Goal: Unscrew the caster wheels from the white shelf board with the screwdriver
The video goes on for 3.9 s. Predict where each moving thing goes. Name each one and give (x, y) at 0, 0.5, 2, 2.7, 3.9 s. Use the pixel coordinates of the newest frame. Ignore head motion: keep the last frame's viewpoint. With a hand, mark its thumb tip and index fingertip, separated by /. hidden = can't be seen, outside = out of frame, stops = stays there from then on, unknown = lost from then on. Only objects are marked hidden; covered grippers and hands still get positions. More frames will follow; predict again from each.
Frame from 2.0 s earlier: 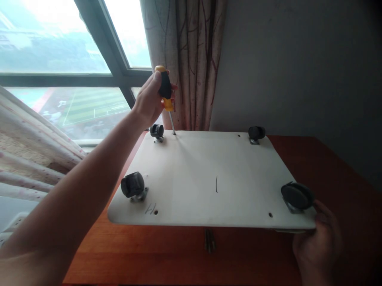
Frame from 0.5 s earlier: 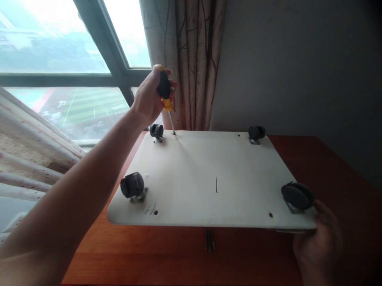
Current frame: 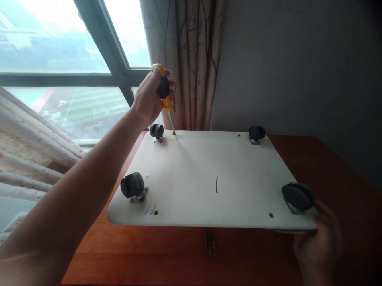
yellow and black screwdriver: (165, 95) (165, 95) (165, 95) (163, 96) (155, 119)
left hand: (160, 69)/(168, 76) (159, 69)/(170, 77) (169, 80)/(169, 74) (173, 76)/(162, 76) (175, 131)/(182, 128)

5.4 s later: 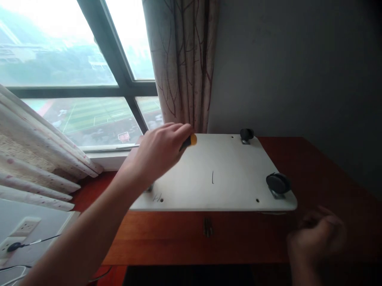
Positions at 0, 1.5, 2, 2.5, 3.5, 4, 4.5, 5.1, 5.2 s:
yellow and black screwdriver: (164, 144) (176, 265) (234, 263) (305, 261) (272, 241) (263, 236) (252, 234) (232, 232) (232, 231)
left hand: (184, 141)/(188, 139) (202, 275)/(208, 274) unknown

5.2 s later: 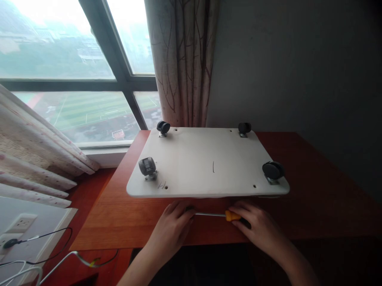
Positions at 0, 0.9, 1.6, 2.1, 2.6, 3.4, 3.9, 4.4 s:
white shelf board with casters: (205, 160) (205, 160) (205, 160) (205, 161) (202, 159) (171, 138) (167, 137) (166, 137)
left hand: (188, 218)/(197, 213) (163, 213)/(169, 207) (145, 209)/(147, 207) (134, 187)/(135, 176) (134, 181)/(132, 170) (109, 154)/(108, 149) (105, 154)/(103, 148) (136, 192)/(135, 188)
right hand: (237, 219)/(227, 211) (245, 221)/(236, 212) (257, 214)/(252, 205) (287, 186)/(279, 185) (276, 182)/(271, 175) (224, 153)/(224, 156) (218, 151)/(217, 152) (243, 201)/(237, 193)

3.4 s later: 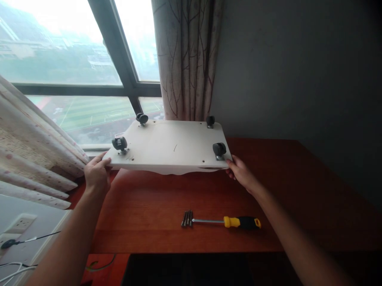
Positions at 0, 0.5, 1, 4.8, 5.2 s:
white shelf board with casters: (173, 143) (169, 141) (169, 142) (196, 161) (197, 160)
white wavy rail: hidden hidden hidden (194, 161) (197, 188)
white wavy rail: (170, 172) (166, 169) (166, 169) (198, 129) (198, 127)
left hand: (113, 157)/(112, 152) (109, 156)/(108, 151) (137, 195)/(136, 191) (132, 144)/(133, 137) (139, 155)/(145, 146)
right hand: (225, 159)/(225, 162) (219, 157)/(218, 158) (243, 208)/(237, 200) unknown

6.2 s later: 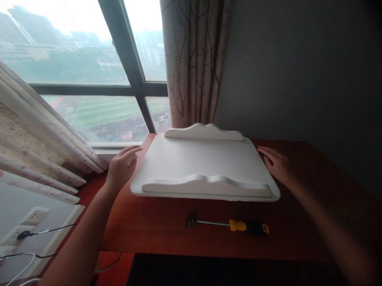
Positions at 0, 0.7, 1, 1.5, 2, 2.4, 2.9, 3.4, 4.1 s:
white wavy rail: (206, 186) (206, 185) (206, 176) (204, 169) (204, 172) stops
left hand: (140, 157)/(145, 151) (148, 186)/(151, 177) (148, 180)/(149, 170) (156, 170)/(157, 163) (154, 173)/(158, 165) (152, 156)/(154, 152) (172, 135)/(170, 132) (171, 134)/(170, 130) (167, 139)/(166, 133)
right hand: (263, 158)/(255, 152) (264, 191)/(261, 182) (268, 185)/(265, 175) (255, 175)/(249, 168) (259, 179)/(248, 172) (257, 162)/(252, 157) (237, 139)/(238, 133) (238, 137)/(239, 133) (242, 142)/(242, 137)

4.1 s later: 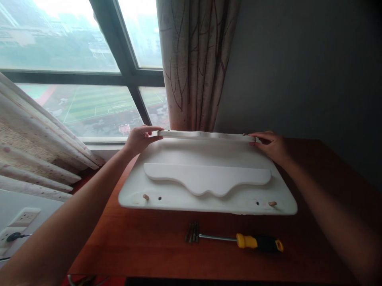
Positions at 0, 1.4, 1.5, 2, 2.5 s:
white shelf board with casters: (206, 164) (201, 163) (194, 157) (171, 146) (172, 145)
white wavy rail: (207, 178) (199, 172) (191, 165) (166, 153) (168, 152)
white wavy rail: (207, 137) (201, 142) (196, 139) (173, 130) (175, 130)
left hand: (163, 137)/(162, 129) (131, 173)/(130, 161) (127, 167)/(126, 156) (107, 157)/(109, 148) (91, 166)/(84, 158)
right hand: (249, 141)/(249, 135) (265, 171)/(264, 162) (257, 167)/(256, 158) (228, 154)/(228, 146) (245, 174)/(242, 163)

